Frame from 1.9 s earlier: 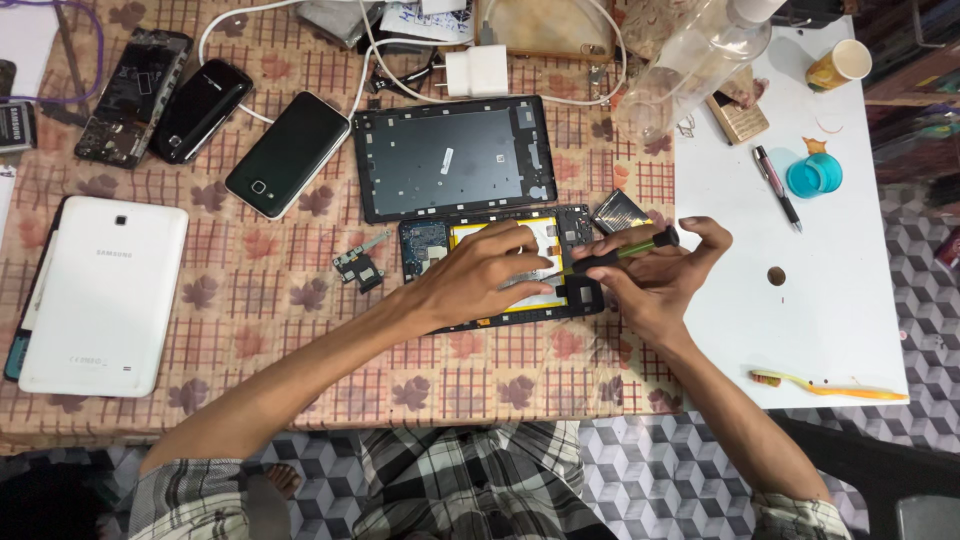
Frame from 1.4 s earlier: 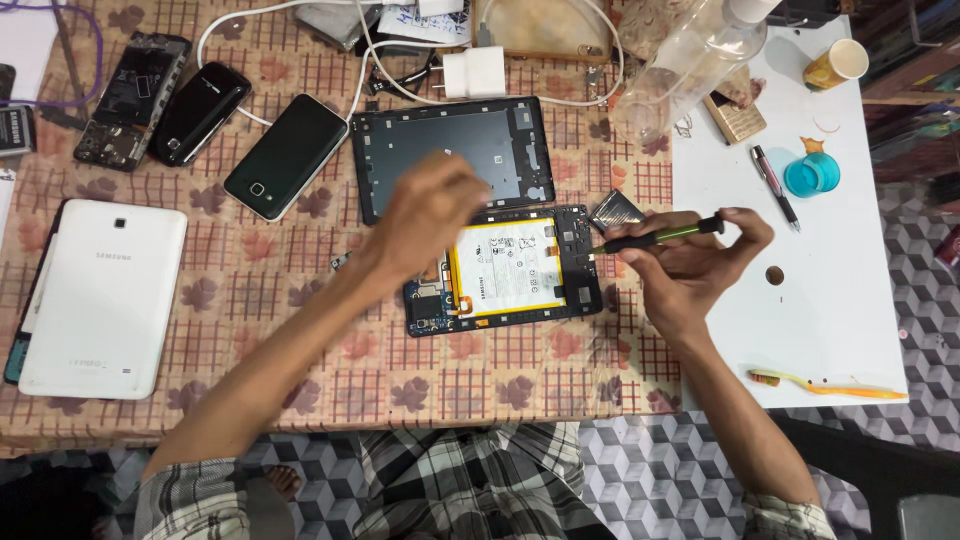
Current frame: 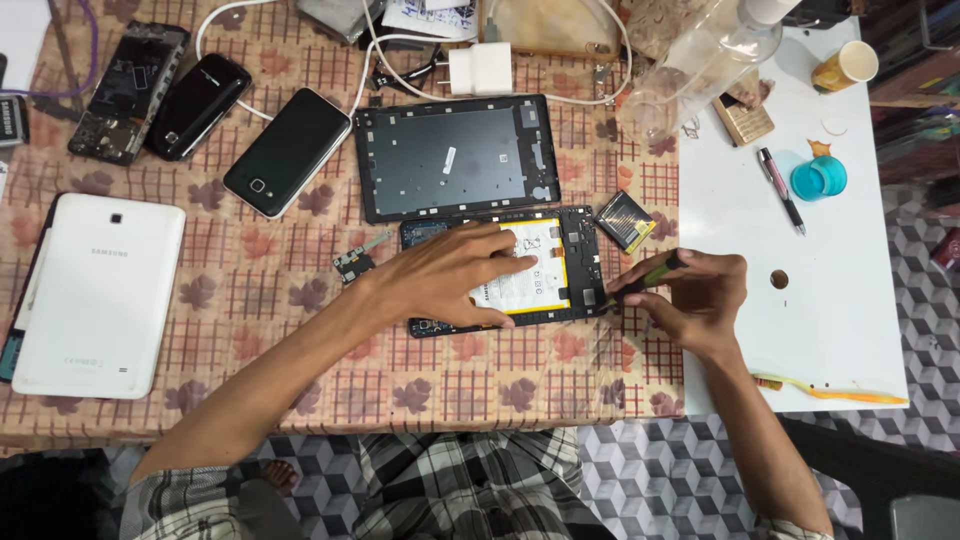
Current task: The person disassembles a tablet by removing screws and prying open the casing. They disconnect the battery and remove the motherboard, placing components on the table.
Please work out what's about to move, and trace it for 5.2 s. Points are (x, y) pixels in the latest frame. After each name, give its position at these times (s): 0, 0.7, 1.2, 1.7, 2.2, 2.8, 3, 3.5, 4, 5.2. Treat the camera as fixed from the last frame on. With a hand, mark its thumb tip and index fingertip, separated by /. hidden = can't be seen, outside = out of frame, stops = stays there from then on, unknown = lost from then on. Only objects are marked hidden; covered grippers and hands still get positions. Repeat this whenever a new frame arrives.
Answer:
black and green screwdriver: (645, 279) (639, 290) (634, 297) (636, 291) (625, 299) (632, 288) (630, 292) (632, 289) stops
right hand: (630, 295)/(682, 255) (627, 310)/(667, 269) (627, 309)/(653, 283) (610, 316)/(660, 274) (616, 311)/(642, 285) (610, 324)/(656, 272) (617, 312)/(647, 275) (622, 309)/(659, 271) (616, 312)/(665, 267) (625, 298)/(672, 262)

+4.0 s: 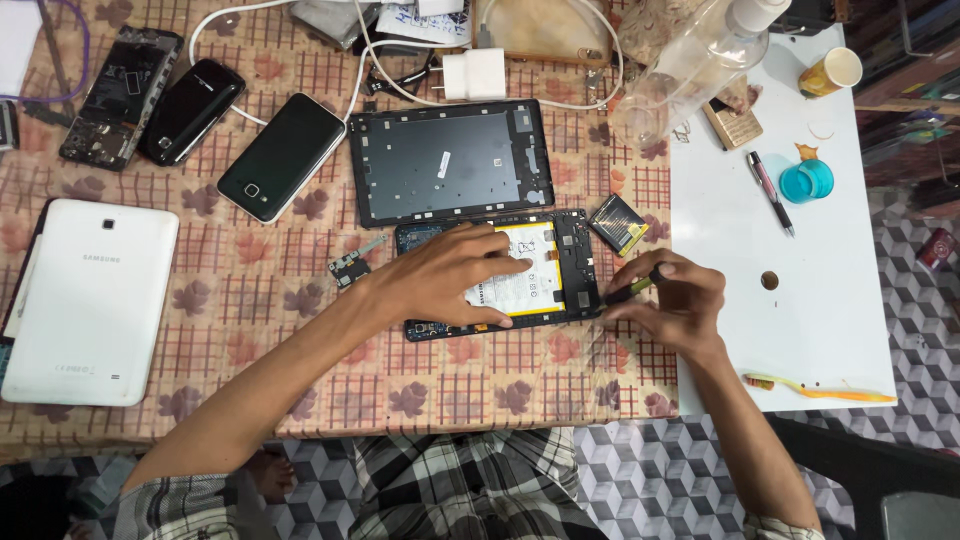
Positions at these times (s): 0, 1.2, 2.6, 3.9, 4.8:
right hand: (611, 316)/(659, 271) (620, 301)/(666, 266) (622, 301)/(673, 262) (637, 290)/(696, 254) (620, 286)/(628, 263)

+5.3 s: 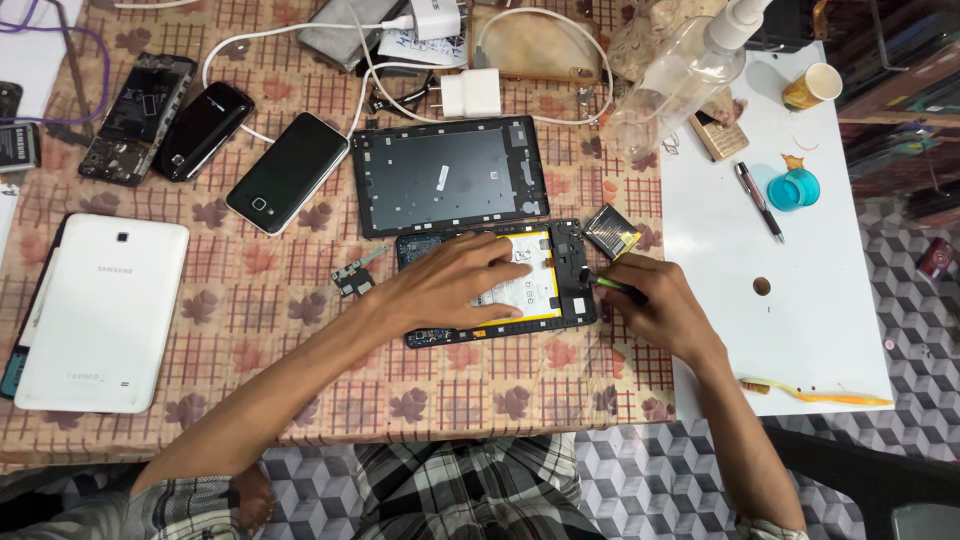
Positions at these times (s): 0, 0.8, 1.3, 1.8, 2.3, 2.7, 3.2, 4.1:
black and green screwdriver: (614, 285) (612, 271) (615, 270) (616, 271) (618, 270) (628, 263) (631, 266) (635, 268)
black plastic inner cover strip: (571, 270) (571, 270) (573, 269) (574, 268) (568, 264) (540, 213) (432, 121) hidden
left hand: (513, 321)/(523, 272) (540, 248)/(547, 212) (564, 244)/(556, 224) (570, 240)/(575, 213) (570, 236)/(577, 214) (538, 179)/(547, 159) (428, 83)/(429, 61) (456, 142)/(499, 116)
right hand: (602, 292)/(601, 280) (598, 281)/(598, 264) (597, 278)/(600, 268) (596, 278)/(598, 266) (596, 275)/(601, 268) (609, 271)/(617, 268) stops

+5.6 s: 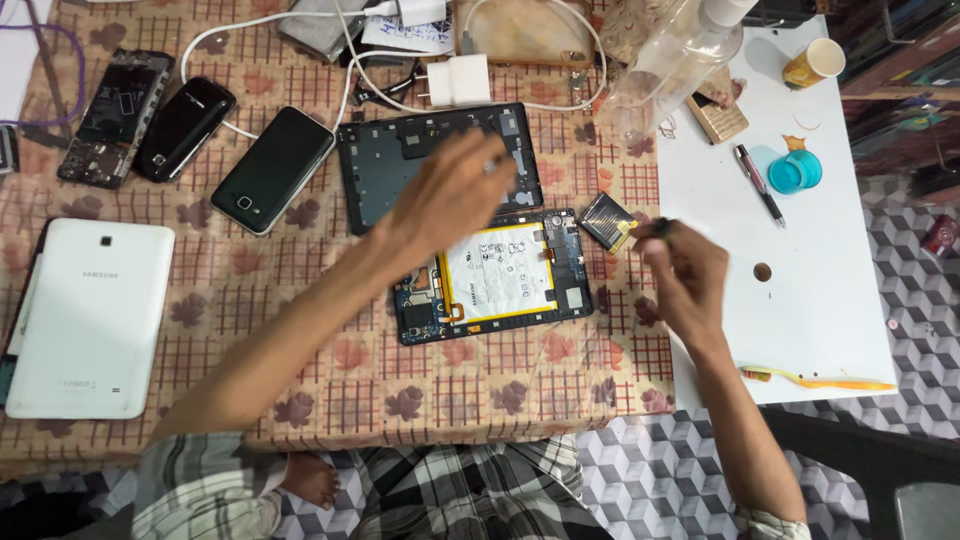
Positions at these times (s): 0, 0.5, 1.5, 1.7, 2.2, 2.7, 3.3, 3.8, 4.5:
black and green screwdriver: (655, 231) (714, 240) (622, 342) (602, 315) (599, 308) (600, 307) (604, 313) (607, 317) (595, 346)
small blue circuit board: (571, 245) (571, 245) (571, 245) (571, 245) (571, 245) hidden hidden (549, 200) (531, 190)
left hand: (495, 178)/(501, 178) (528, 312)/(522, 234) (523, 325)/(521, 233) (524, 327)/(521, 233) (541, 303)/(535, 226) (561, 256)/(569, 255) (531, 197)/(538, 203) (522, 199)/(538, 200) (432, 348)/(482, 259)
right hand: (647, 237)/(639, 239) (716, 229)/(699, 237) (610, 329)/(608, 324) (607, 332)/(592, 318) (603, 335)/(592, 302) (600, 335)/(591, 306) (605, 327)/(598, 307) (607, 325)/(599, 305) (571, 339)/(562, 331)

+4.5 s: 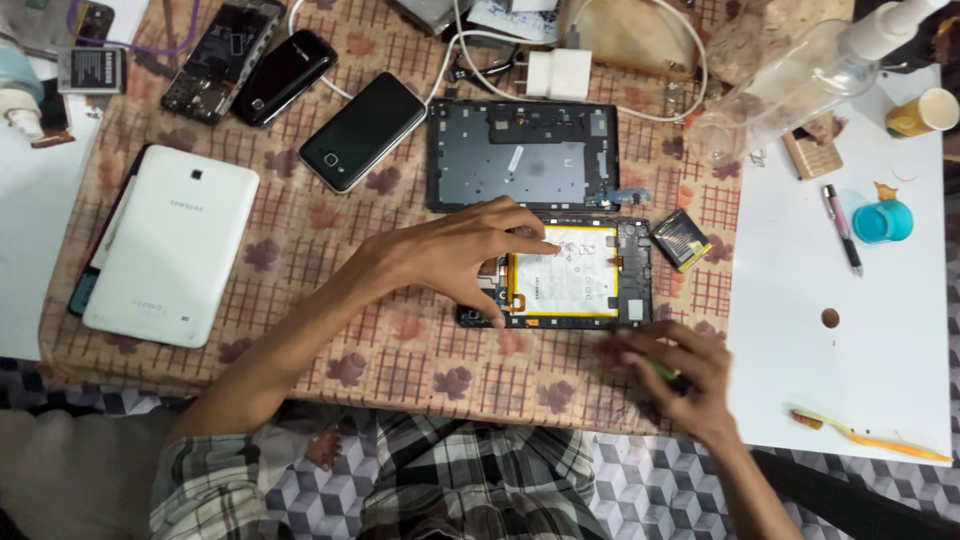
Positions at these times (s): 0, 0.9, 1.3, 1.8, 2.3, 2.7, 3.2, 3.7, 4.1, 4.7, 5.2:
black and green screwdriver: (651, 364) (596, 356) (544, 373) (533, 369) (509, 368) (509, 366) (523, 380) (597, 244) (529, 198) (525, 198) (513, 198)
left hand: (486, 335)/(551, 256) (433, 303)/(518, 205) (438, 311)/(518, 211) (439, 311)/(518, 214) (440, 313)/(519, 212) (447, 323)/(517, 222) (452, 310)/(519, 235) (467, 304)/(520, 204) (469, 301)/(515, 195) (468, 302)/(505, 210) (469, 301)/(507, 205)
right hand: (626, 352)/(620, 343) (580, 355)/(581, 344) (536, 377)/(529, 356) (532, 367)/(517, 352) (512, 388)/(501, 365) (512, 386)/(501, 360) (525, 397)/(516, 377) (574, 266)/(568, 255) (520, 217)/(508, 204) (517, 212)/(501, 199) (512, 211)/(496, 198)

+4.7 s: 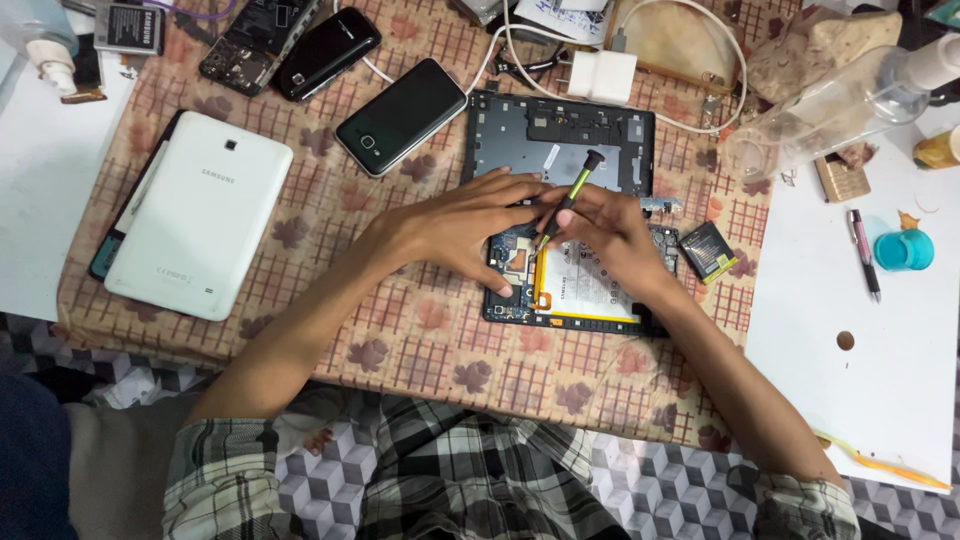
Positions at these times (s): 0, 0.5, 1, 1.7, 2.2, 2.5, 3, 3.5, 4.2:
black and green screwdriver: (567, 202) (554, 201) (552, 208) (545, 209) (544, 208) (546, 207) (569, 211) stops
left hand: (497, 301)/(542, 212) (499, 300)/(545, 207) (499, 301)/(508, 248) (500, 299)/(547, 207) (501, 302)/(506, 255) (503, 300)/(524, 247) (499, 301)/(555, 202) stops
right hand: (559, 216)/(542, 202) (552, 215)/(537, 200) (548, 223)/(533, 211) (541, 229)/(527, 215) (540, 227)/(527, 213) (547, 224)/(529, 209) (560, 229)/(553, 213) stops

